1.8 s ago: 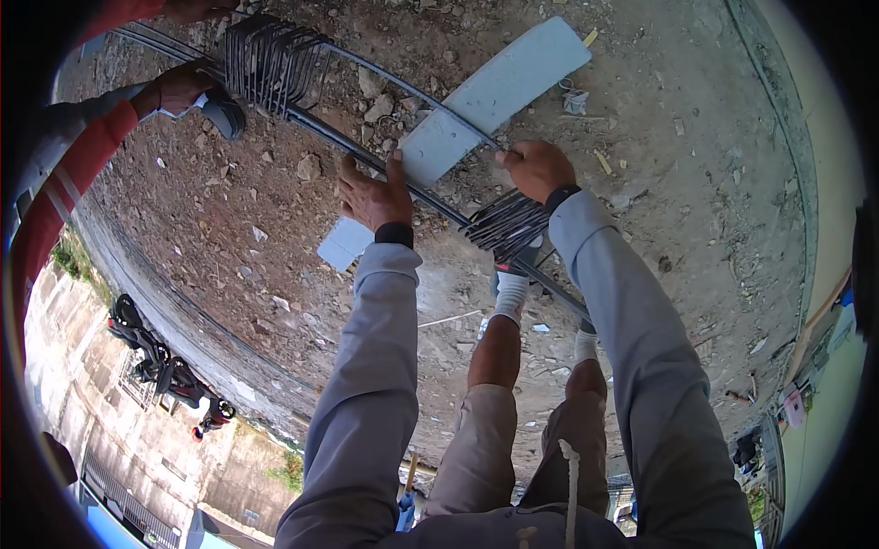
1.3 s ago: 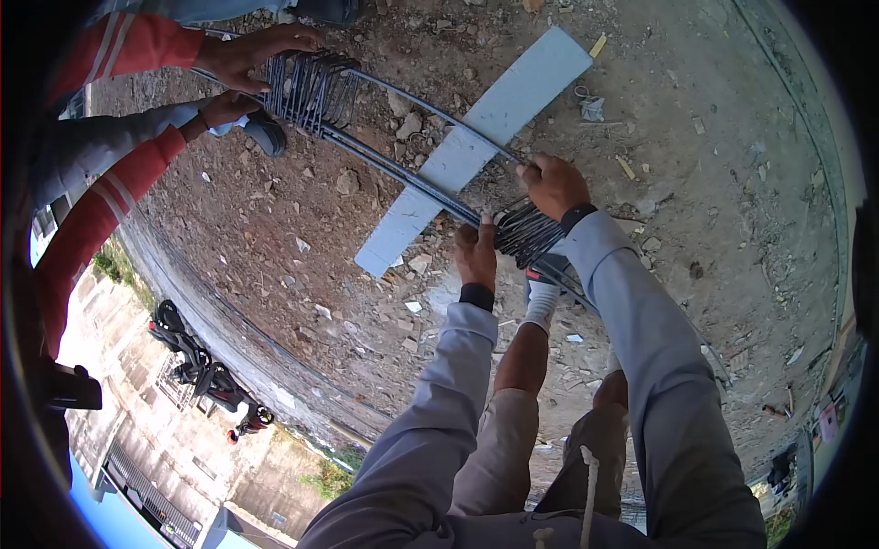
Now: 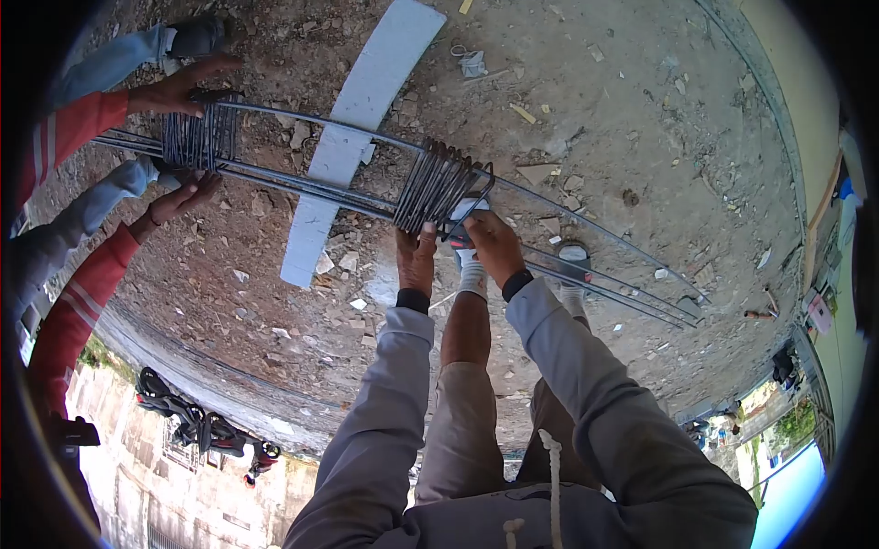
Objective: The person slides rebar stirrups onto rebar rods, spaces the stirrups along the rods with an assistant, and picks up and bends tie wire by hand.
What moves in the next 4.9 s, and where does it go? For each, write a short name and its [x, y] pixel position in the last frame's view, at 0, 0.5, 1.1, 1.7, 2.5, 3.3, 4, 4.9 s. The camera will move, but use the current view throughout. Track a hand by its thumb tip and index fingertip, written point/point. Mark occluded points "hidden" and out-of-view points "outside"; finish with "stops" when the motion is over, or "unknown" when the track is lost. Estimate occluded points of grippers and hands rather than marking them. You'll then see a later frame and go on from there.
long rebar rods: [350, 192] [357, 193] [375, 201] [477, 224] [493, 210] [460, 225] [380, 222] [384, 224]
stack of rebar stirrups: [434, 189] [434, 190] [443, 199] [452, 208] [447, 205] [441, 217] [432, 226] [431, 225]
rectangular rebar stirrup: [471, 196] [512, 220] [520, 221] [555, 222] [631, 270] [661, 296] stops
rectangular rebar stirrup: hidden hidden hidden hidden hidden hidden [455, 182] [487, 187]
left hand: [426, 223]/[414, 214] [441, 232]/[414, 239] [436, 236]/[417, 241] [436, 235]/[417, 231] [420, 221]/[406, 223] [430, 231]/[416, 227] stops
right hand: [472, 220]/[473, 228] [521, 231]/[521, 242] [531, 238]/[535, 238] [566, 252]/[571, 244] [629, 297]/[633, 292] [658, 302]/[663, 302] [445, 218]/[455, 210] [483, 219]/[496, 208]

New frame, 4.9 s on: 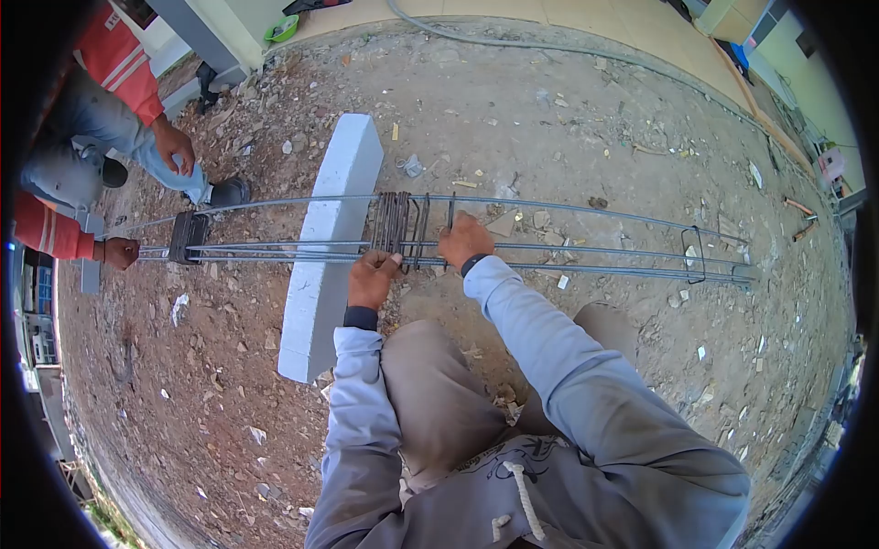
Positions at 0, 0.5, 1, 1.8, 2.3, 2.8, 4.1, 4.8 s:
long rebar rods: [357, 248] [448, 248] [451, 246] [446, 247] [439, 252] [442, 252] [353, 251] [428, 248]
rectangular rebar stirrup: [694, 254] [694, 254] [694, 254] [695, 250] [713, 255] stops
rectangular rebar stirrup: [450, 226] [555, 234] [664, 242] [645, 248] [645, 248] [649, 243] [679, 253] [679, 253]
rectangular rebar stirrup: hidden hidden hidden hidden hidden hidden [432, 224] [455, 225]
left hand: [395, 257]/[393, 263] [395, 256]/[394, 264] [394, 256]/[391, 264] [392, 256]/[386, 262] [391, 258]/[387, 264] [397, 257]/[393, 264] [401, 259]/[399, 264] [434, 261]/[433, 266]
right hand: [447, 230]/[456, 223] [576, 230]/[576, 232] [675, 249]/[675, 249] [704, 257]/[704, 258] [718, 270]/[719, 271] [661, 257]/[667, 257] [427, 242]/[437, 243] [457, 238]/[460, 241]

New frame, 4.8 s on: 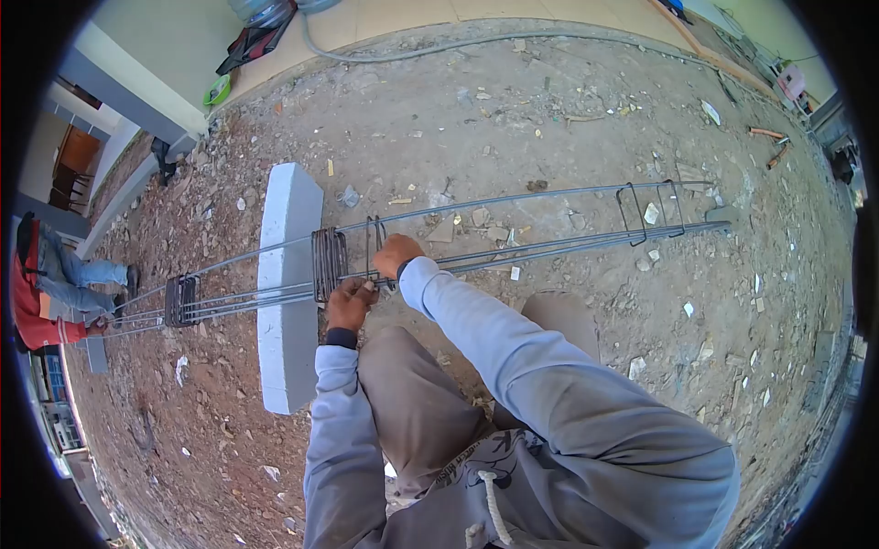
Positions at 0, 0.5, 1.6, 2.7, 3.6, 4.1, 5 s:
stack of rebar stirrups: [330, 264] [330, 264] [330, 264] [330, 264] [326, 259] [322, 257] [300, 265]
rectangular rebar stirrup: [380, 247] [520, 225] [563, 221] [555, 230] stops
rectangular rebar stirrup: [368, 250] [400, 249] [498, 229] [476, 234] [466, 243] stops
rectangular rebar stirrup: hidden hidden hidden hidden [356, 258] [391, 252] [394, 247]
rectangular rebar stirrup: hidden hidden hidden hidden [355, 256] [372, 259] [365, 256]
left hand: [368, 284]/[369, 289] [404, 278]/[404, 282] [501, 255]/[497, 258] [396, 254]/[391, 260] [330, 257]/[316, 258] [329, 258]/[314, 259] [302, 263]/[294, 262]
right hand: [382, 258]/[389, 261] [528, 225]/[531, 225] [570, 231]/[573, 231] [465, 228]/[470, 227] [362, 265]/[367, 270] [395, 250]/[401, 254] [365, 258]/[372, 258]

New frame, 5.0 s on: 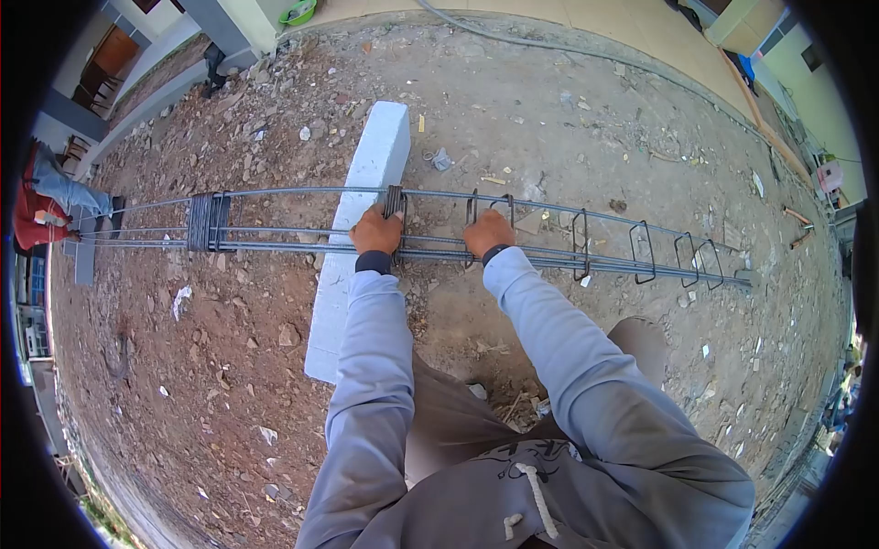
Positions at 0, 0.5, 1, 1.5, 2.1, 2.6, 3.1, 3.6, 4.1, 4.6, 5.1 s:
long rebar rods: [336, 239] [336, 239] [336, 239] [336, 239] [336, 239] [328, 248] [321, 248] [326, 242] [325, 243] [342, 250] [343, 247]
stack of rebar stirrups: [394, 217] [393, 215] [394, 218] [392, 216] [389, 222] [391, 224] [386, 226] [366, 214] [284, 218] [311, 231] [300, 233]
rectangular rebar stirrup: [471, 226] [413, 219] stops
left hand: [398, 214]/[383, 211] [393, 216]/[381, 208] [391, 214]/[380, 212] [391, 214]/[381, 213] [390, 215]/[382, 218] [389, 224]/[385, 221] [389, 220]/[388, 221] [369, 204]/[369, 205] [289, 209]/[289, 208] [307, 221]/[308, 227] [289, 220]/[288, 225]
right hand: [471, 229]/[476, 231] [411, 222]/[417, 225] [430, 238]/[435, 224] [447, 275]/[438, 272] [461, 263]/[448, 261] [481, 218]/[455, 201] [484, 201]/[462, 181] [484, 187]/[464, 165] [483, 187]/[462, 164] [476, 210]/[459, 192] [472, 215]/[450, 201]

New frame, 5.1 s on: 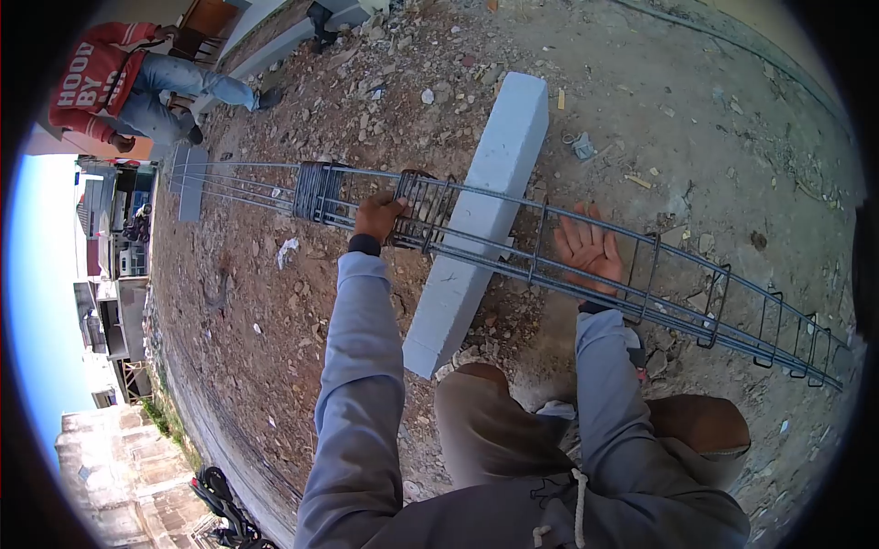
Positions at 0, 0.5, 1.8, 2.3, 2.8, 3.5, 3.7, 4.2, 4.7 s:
long rebar rods: [460, 242] [502, 216] stops
stack of rebar stirrups: [416, 210] [398, 208] hidden hidden hidden hidden hidden hidden hidden
left hand: [402, 200]/[402, 204] [350, 239]/[344, 239] outside unknown
right hand: [612, 231]/[590, 207] [548, 306]/[536, 313] unknown

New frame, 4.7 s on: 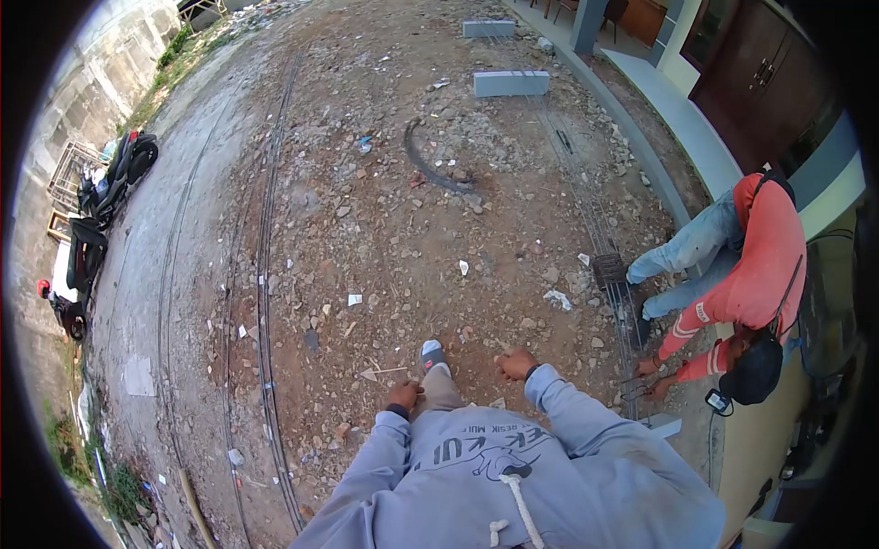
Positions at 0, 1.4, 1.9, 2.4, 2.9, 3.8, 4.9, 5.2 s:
bundle of tie wire: [429, 172] [429, 172] [429, 172] [429, 172] [419, 174] [403, 182] [400, 168] [402, 174]
left hand: [416, 378]/[418, 380] [400, 136]/[401, 143] [396, 140]/[398, 144] [397, 135]/[399, 139] [398, 134]/[400, 137] [396, 131]/[398, 134] [391, 155]/[391, 158] [388, 161]/[387, 164]
right hand: [494, 355]/[498, 362] [433, 123]/[436, 131] [412, 135]/[415, 134] [423, 138]/[428, 134] [410, 160]/[420, 153] [399, 163]/[404, 166] [399, 149]/[402, 152] [401, 146]/[404, 150]

